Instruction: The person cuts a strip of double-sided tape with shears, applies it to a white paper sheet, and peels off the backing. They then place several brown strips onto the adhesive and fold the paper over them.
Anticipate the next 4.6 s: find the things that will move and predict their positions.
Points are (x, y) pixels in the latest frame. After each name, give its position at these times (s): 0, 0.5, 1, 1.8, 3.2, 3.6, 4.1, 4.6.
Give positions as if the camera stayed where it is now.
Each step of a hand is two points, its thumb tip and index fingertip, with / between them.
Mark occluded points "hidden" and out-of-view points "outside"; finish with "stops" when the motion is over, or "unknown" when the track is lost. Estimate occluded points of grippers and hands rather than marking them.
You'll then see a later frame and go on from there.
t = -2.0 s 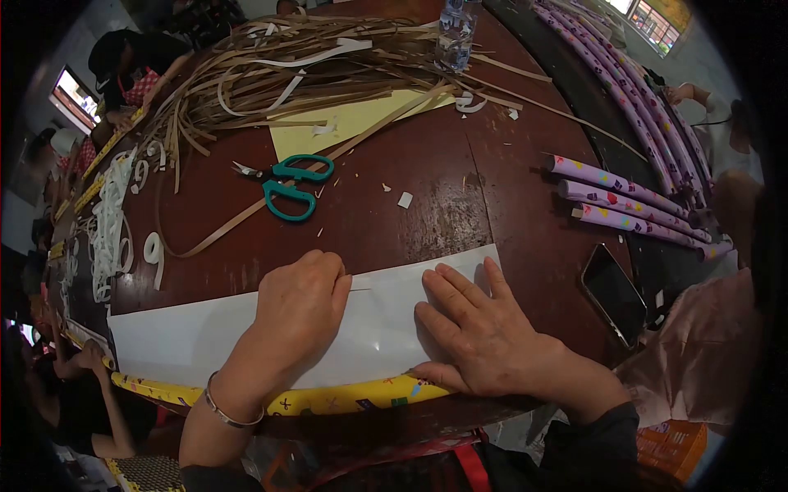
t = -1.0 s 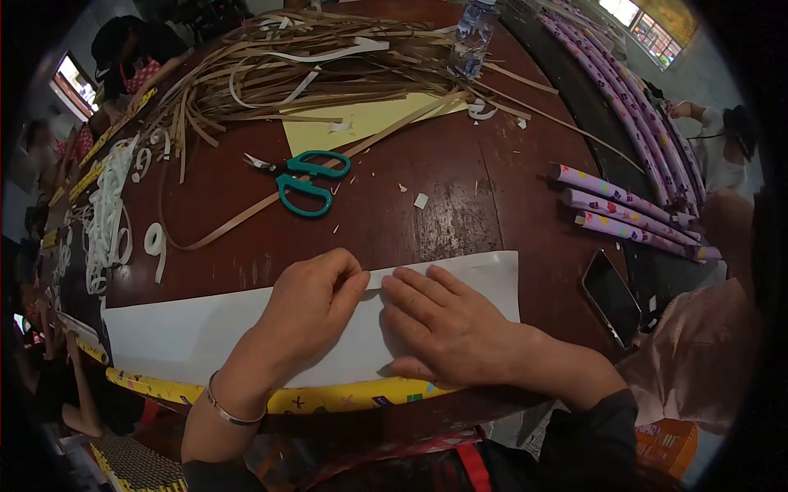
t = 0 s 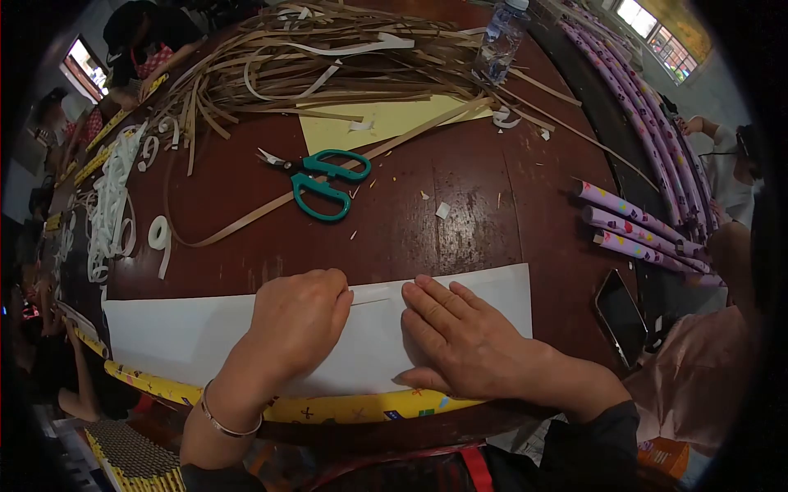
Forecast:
white double-sided tape strip with backing: (369, 294) (355, 294) (351, 296) (338, 295) (338, 296) (318, 294) (312, 293) (304, 292)
white paper sheet with yellow patterned reverse: (357, 348) (342, 347) (339, 347) (330, 348) (313, 352) (313, 344) stops
left hand: (347, 295)/(335, 301) (328, 298)/(317, 304) (322, 303)/(310, 309) (304, 300)/(293, 306) (308, 294)/(321, 297) (280, 292)/(272, 297) (271, 287)/(263, 294) (259, 286)/(252, 293)
right hand: (406, 380)/(414, 314) (406, 379)/(415, 314) (408, 381)/(413, 314) (407, 380)/(414, 314) (371, 374)/(370, 312) stops

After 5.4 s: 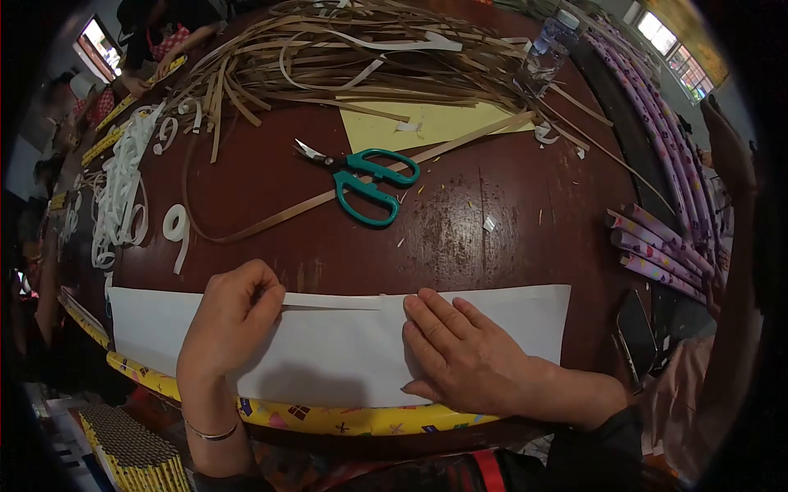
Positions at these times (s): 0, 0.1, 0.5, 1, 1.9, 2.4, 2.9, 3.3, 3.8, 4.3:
white double-sided tape strip with backing: (335, 301) (332, 300) (325, 297) (319, 292) (306, 288) (303, 288) (304, 290) (317, 290) (322, 298) (321, 302)
white paper sheet with yellow patterned reverse: (352, 353) (352, 353) (352, 354) (350, 355) (348, 356) (348, 356) (347, 356) (336, 360) (317, 376) (315, 379)
left hand: (278, 290)/(269, 300) (275, 288)/(267, 300) (266, 277)/(264, 291) (255, 264)/(258, 282) (238, 256)/(242, 273) (232, 255)/(237, 274) (227, 253)/(234, 262) (250, 269)/(267, 270) (268, 273)/(298, 283) (297, 288)/(318, 293)

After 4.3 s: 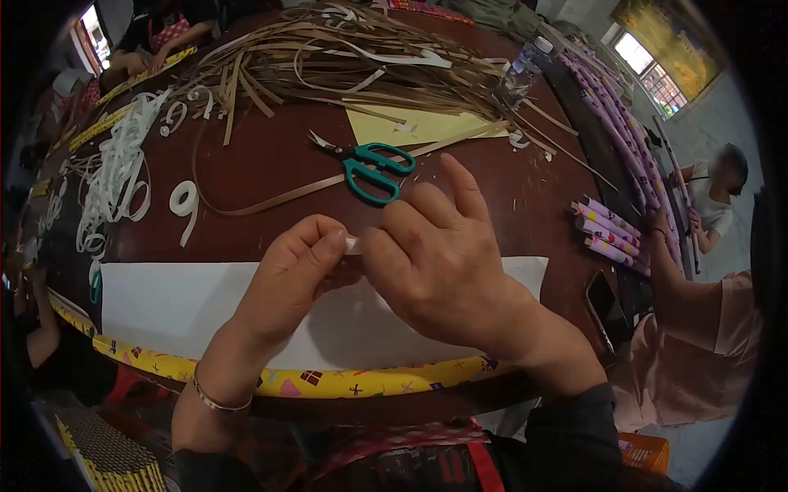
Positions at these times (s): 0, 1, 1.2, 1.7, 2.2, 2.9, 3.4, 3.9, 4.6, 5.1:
white double-sided tape strip with backing: (353, 245) (419, 267) (419, 268) (423, 271) (427, 268) stops
white paper sheet with yellow patterned reverse: (339, 325) (354, 318) (353, 319) (359, 318) (375, 316) (385, 320) stops
left hand: (334, 232)/(347, 242) (361, 271)/(358, 261) (364, 273)/(357, 270) (361, 274)/(353, 269) (372, 288)/(377, 281) (362, 304)/(394, 276) stops
right hand: (377, 249)/(389, 252) (477, 284)/(482, 275) (476, 290)/(482, 283) (485, 286)/(491, 281) (475, 279)/(482, 272) (471, 277)/(485, 276) stops

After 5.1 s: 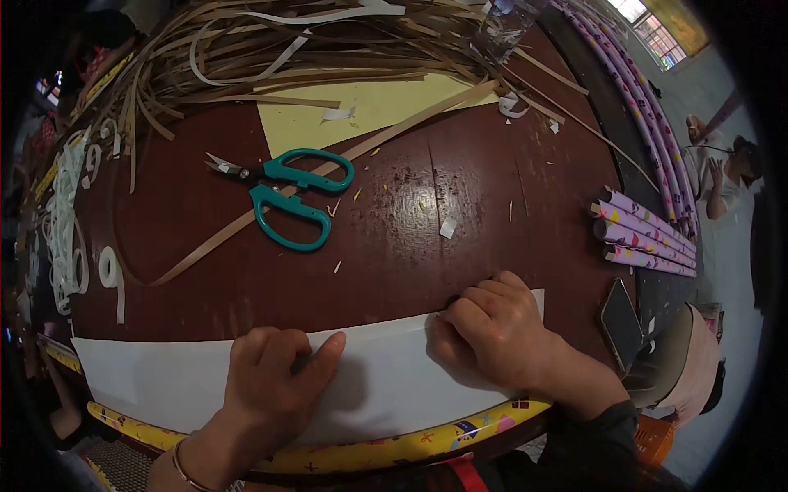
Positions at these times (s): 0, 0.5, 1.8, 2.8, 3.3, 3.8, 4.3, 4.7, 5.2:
white double-sided tape strip with backing: (388, 327) (394, 325) (455, 320) (441, 315) stops
white paper sheet with yellow patterned reverse: (339, 392) (340, 391) (411, 405) (371, 405) stops
left hand: (314, 372)/(337, 342) (313, 369)/(341, 342) (432, 338)/(439, 330) (423, 334)/(424, 328) stops
right hand: (441, 323)/(463, 329) (472, 395)/(473, 356) (443, 419)/(459, 365) (461, 324)/(470, 311) (464, 326)/(469, 316) (465, 327)/(467, 317) (467, 330)/(469, 320) stops

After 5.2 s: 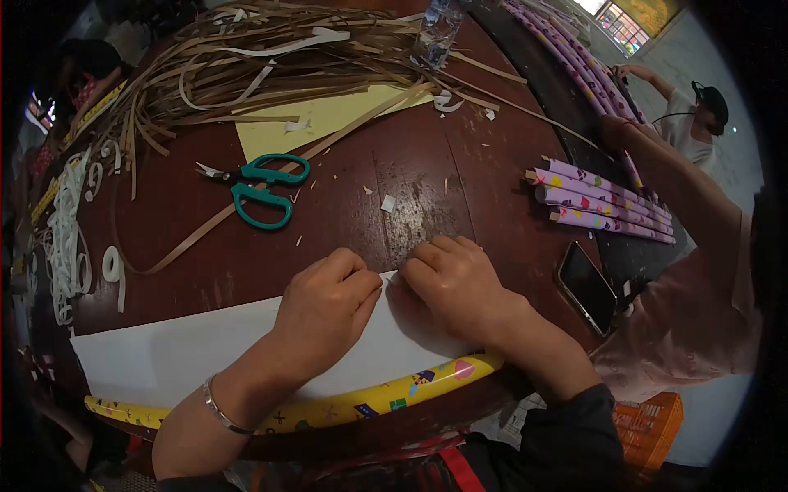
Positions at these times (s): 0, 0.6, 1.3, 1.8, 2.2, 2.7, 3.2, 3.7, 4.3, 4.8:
white paper sheet with yellow patterned reverse: (339, 364) (340, 364) (338, 364) (342, 364) (339, 364) (333, 367) (333, 364) (350, 359) (360, 357) (361, 356)
left hand: (370, 291)/(374, 284) (373, 296)/(373, 290) (374, 298)/(370, 289) (371, 296)/(366, 286) (373, 296)/(369, 289) (367, 294)/(366, 285) (366, 298)/(362, 290) (365, 318)/(376, 285) (367, 324)/(378, 281) (372, 327)/(381, 280)
right hand: (409, 287)/(416, 284) (411, 286)/(421, 285) (421, 278)/(428, 276) (422, 279)/(428, 273) (415, 294)/(418, 290) (413, 300)/(410, 290) (421, 291)/(427, 284) stops

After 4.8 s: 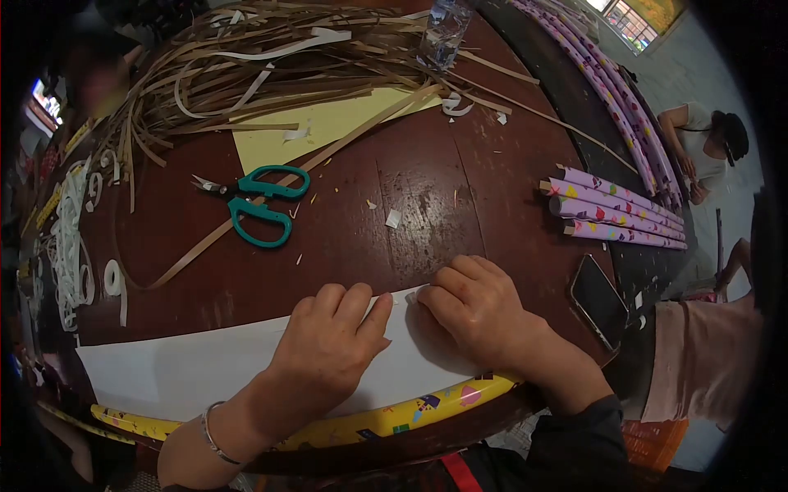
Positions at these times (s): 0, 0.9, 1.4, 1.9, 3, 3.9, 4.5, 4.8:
white double-sided tape strip with backing: (409, 295) (445, 277) (437, 278) (540, 192) (419, 126) stops
small white tape scrap: (393, 218) (393, 218) (393, 218) (393, 218) (392, 217) (401, 238) (408, 254) hidden
left hand: (376, 348)/(385, 301) (381, 351)/(388, 302) (380, 349)/(387, 294) (381, 348)/(378, 291) (380, 340)/(363, 284) (368, 330)/(384, 318) (383, 321)/(388, 309) (381, 317)/(385, 310)
right hand: (432, 312)/(439, 308) (487, 250)/(495, 245) (452, 280)/(460, 274) (555, 180)/(558, 177) (401, 221)/(409, 212) (405, 222)/(406, 219) (433, 275)/(431, 265) (439, 340)/(435, 329)

